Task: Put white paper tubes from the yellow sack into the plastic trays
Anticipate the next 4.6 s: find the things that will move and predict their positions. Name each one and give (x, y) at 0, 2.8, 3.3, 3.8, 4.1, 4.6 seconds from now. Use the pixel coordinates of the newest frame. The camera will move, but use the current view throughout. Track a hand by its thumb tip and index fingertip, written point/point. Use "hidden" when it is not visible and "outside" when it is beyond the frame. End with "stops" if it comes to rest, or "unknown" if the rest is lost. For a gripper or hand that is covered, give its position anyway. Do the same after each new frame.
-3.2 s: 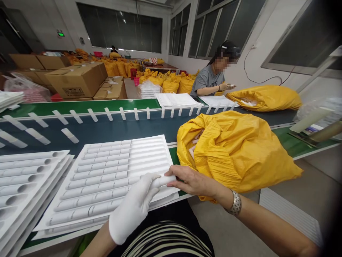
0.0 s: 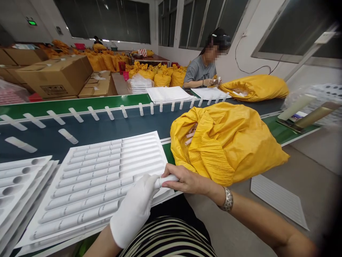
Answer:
yellow sack: (227, 143) (224, 146) (216, 150) stops
white tube with paper sleeve: (165, 181) (26, 137) stops
left hand: (153, 191)/(162, 180) (186, 141)/(185, 142) (179, 137)/(177, 137) (178, 132)/(175, 128) (156, 154)/(158, 150) (127, 192)/(131, 187)
right hand: (162, 189)/(163, 182) (258, 164)/(253, 157) (210, 160)/(204, 159) (196, 144)/(188, 140) (182, 159)/(177, 162) (181, 160)/(179, 165)

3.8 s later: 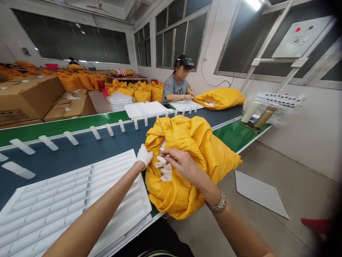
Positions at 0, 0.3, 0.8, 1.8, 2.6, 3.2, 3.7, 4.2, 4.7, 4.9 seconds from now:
yellow sack: (187, 163) (167, 163) stops
white plastic tube: hidden hidden hidden (144, 177) (138, 202) (115, 199) (57, 152) (60, 156) (39, 163) (39, 163)
white plastic tube: hidden hidden hidden hidden hidden hidden hidden (154, 173) (139, 174) (127, 186)
white printed paper sleeve: hidden hidden (90, 219) (119, 198) (118, 215) (102, 208) hidden hidden hidden hidden
left hand: (154, 147)/(151, 144) (129, 176)/(133, 170) (93, 231)/(101, 222) (123, 199)/(127, 194) (122, 219)/(130, 204) (105, 214)/(111, 210) (69, 146)/(68, 146) (70, 150)/(58, 159) (95, 216)/(98, 219) (92, 219)/(94, 224)
right hand: (167, 159)/(160, 156) (159, 175)/(154, 180) (158, 176)/(157, 183) (148, 179)/(145, 170) (134, 205)/(147, 202) (132, 193)/(133, 186) unknown

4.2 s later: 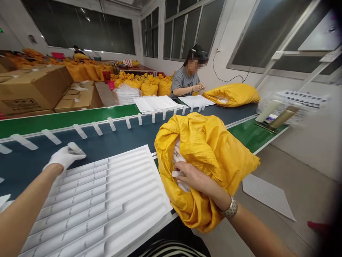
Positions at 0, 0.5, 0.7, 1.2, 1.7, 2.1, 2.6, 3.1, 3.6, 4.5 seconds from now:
white plastic tube: (76, 149) (56, 156) stops
white plastic tube: (177, 173) (173, 170) (166, 180) (151, 196) (153, 197) (141, 173) (93, 149) (69, 153) stops
white plastic tube: hidden hidden hidden hidden hidden hidden hidden (173, 179) (168, 185) (151, 197)
white printed paper sleeve: hidden (109, 213) (108, 216) (130, 215) (133, 216) (128, 181) hidden hidden hidden hidden
white printed paper sleeve: hidden hidden hidden hidden hidden hidden hidden hidden (94, 183) (136, 202)
left hand: (86, 144)/(74, 152) (116, 213)/(119, 216) (113, 216)/(115, 220) (138, 213)/(141, 209) (137, 218)/(141, 211) (123, 189)/(121, 192) (93, 148)/(90, 148) (81, 155)/(76, 151) (101, 186)/(98, 186) (141, 200)/(150, 196)
right hand: (177, 175)/(176, 176) (171, 178)/(163, 173) (165, 188)/(154, 182) (143, 214)/(141, 204) (149, 211)/(152, 202) (152, 190)/(148, 176) unknown

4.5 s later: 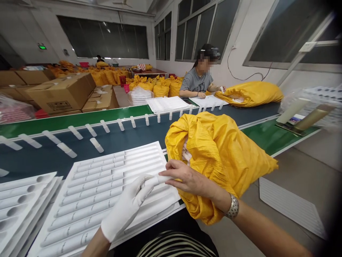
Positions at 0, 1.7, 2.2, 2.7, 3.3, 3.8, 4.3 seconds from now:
white plastic tube: (163, 178) (115, 139) (103, 144) stops
white plastic tube: hidden hidden hidden hidden (153, 179) (160, 184) (158, 192)
white printed paper sleeve: hidden hidden hidden hidden (128, 186) (147, 191) (155, 193)
left hand: (154, 182)/(162, 181) (121, 141)/(118, 140) (123, 193)/(120, 189) (123, 189)/(120, 184) (129, 184)/(134, 182) (151, 192)/(157, 186) (155, 201)/(163, 186)

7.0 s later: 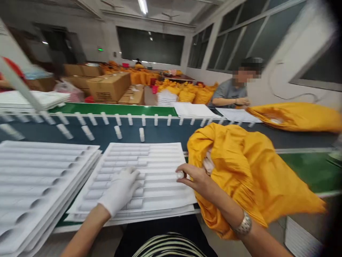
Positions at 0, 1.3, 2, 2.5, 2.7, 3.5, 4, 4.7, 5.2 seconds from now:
white plastic tube: (181, 175) (196, 183) (170, 123) (161, 127) (151, 134) stops
white plastic tube: hidden hidden hidden hidden hidden (209, 173) (197, 179) (194, 183) (191, 190)
white printed paper sleeve: (136, 183) (175, 190) hidden hidden hidden hidden hidden hidden hidden
white printed paper sleeve: hidden hidden hidden hidden hidden (152, 140) (184, 179) (177, 185) (177, 192)
left hand: (144, 180)/(143, 180) (183, 188)/(177, 201) (160, 134)/(158, 134) (149, 134)/(146, 132) (147, 144)/(145, 141) (155, 140)/(152, 142) (192, 179)/(190, 180) (182, 185)/(182, 183) (184, 190)/(181, 201)
right hand: (177, 180)/(179, 177) (193, 192)/(187, 186) (209, 185)/(204, 184) (209, 190)/(202, 187) (207, 188)/(200, 185) (207, 174)/(206, 175) (196, 186)/(191, 170) (195, 190)/(196, 186) (194, 197)/(191, 192)

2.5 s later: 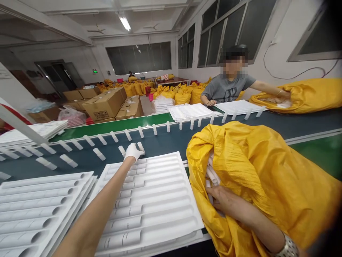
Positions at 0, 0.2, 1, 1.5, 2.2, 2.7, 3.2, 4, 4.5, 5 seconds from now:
white plastic tube: (141, 148) (112, 167) stops
white plastic tube: hidden hidden (211, 186) (195, 201) (192, 208) (189, 219) (195, 215) (194, 221) (191, 218) (192, 231)
white printed paper sleeve: hidden hidden (144, 157) (179, 204) (173, 212) (171, 225) (170, 223) (180, 225) (174, 225) (177, 238)
left hand: (143, 149)/(140, 146) (141, 160)/(140, 157) (147, 157)/(146, 157) (187, 204)/(188, 203) (177, 213)/(179, 208) (178, 223)/(179, 234) (171, 228)/(173, 217) (173, 235)/(182, 221) (172, 231)/(174, 215) (185, 239)/(193, 237)
right hand: (216, 204)/(207, 202) (214, 202)/(205, 200) (209, 188)/(207, 189) (196, 210)/(187, 190) (192, 218)/(195, 210) (192, 231)/(190, 220) (200, 222)/(198, 214) (192, 225)/(197, 224) (192, 223)/(194, 218) (194, 248)/(192, 229)

